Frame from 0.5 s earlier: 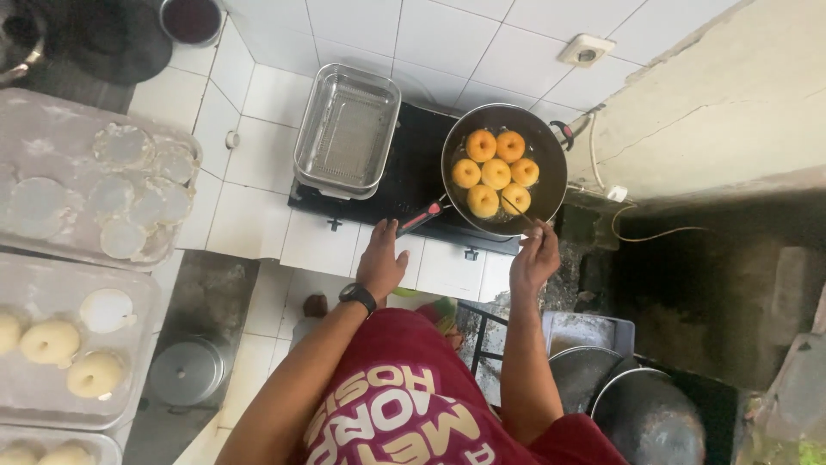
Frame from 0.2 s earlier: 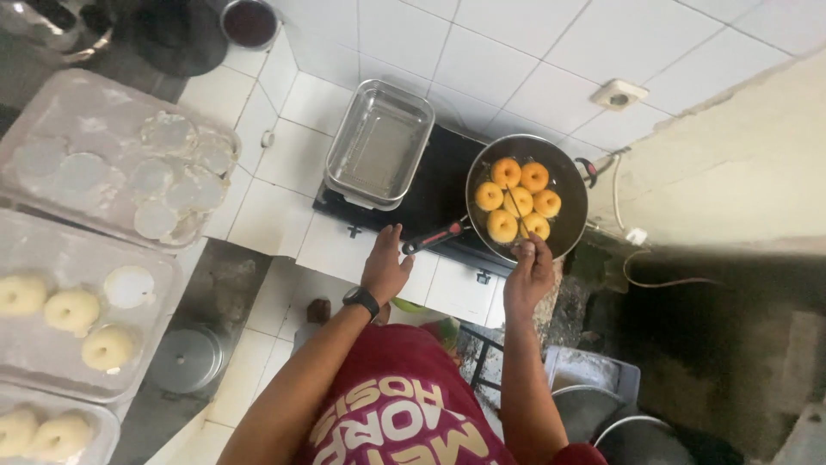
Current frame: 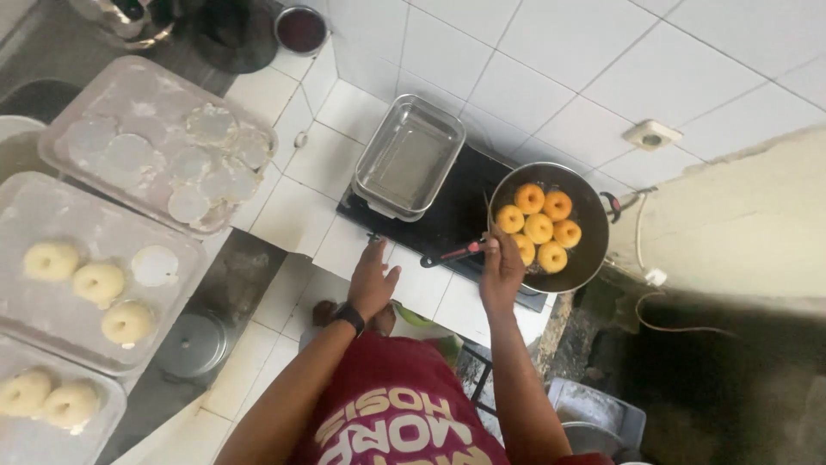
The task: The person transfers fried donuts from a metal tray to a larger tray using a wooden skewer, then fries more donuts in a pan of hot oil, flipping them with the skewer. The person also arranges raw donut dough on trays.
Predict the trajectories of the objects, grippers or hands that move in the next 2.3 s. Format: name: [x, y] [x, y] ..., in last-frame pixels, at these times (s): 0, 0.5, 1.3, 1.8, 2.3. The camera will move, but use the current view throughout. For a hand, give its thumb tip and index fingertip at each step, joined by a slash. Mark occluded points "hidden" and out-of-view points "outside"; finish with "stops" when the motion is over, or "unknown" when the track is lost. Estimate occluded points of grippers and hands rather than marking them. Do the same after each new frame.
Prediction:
thin wooden skewer: [489, 214] [390, 184] [377, 187] [360, 206] hidden
left hand: [397, 268]/[384, 241] [328, 314]/[306, 301] [304, 344]/[284, 330] [228, 403]/[215, 392] outside
right hand: [495, 241]/[494, 227] [391, 205]/[388, 193] [385, 210]/[386, 198] [290, 317]/[297, 317] outside

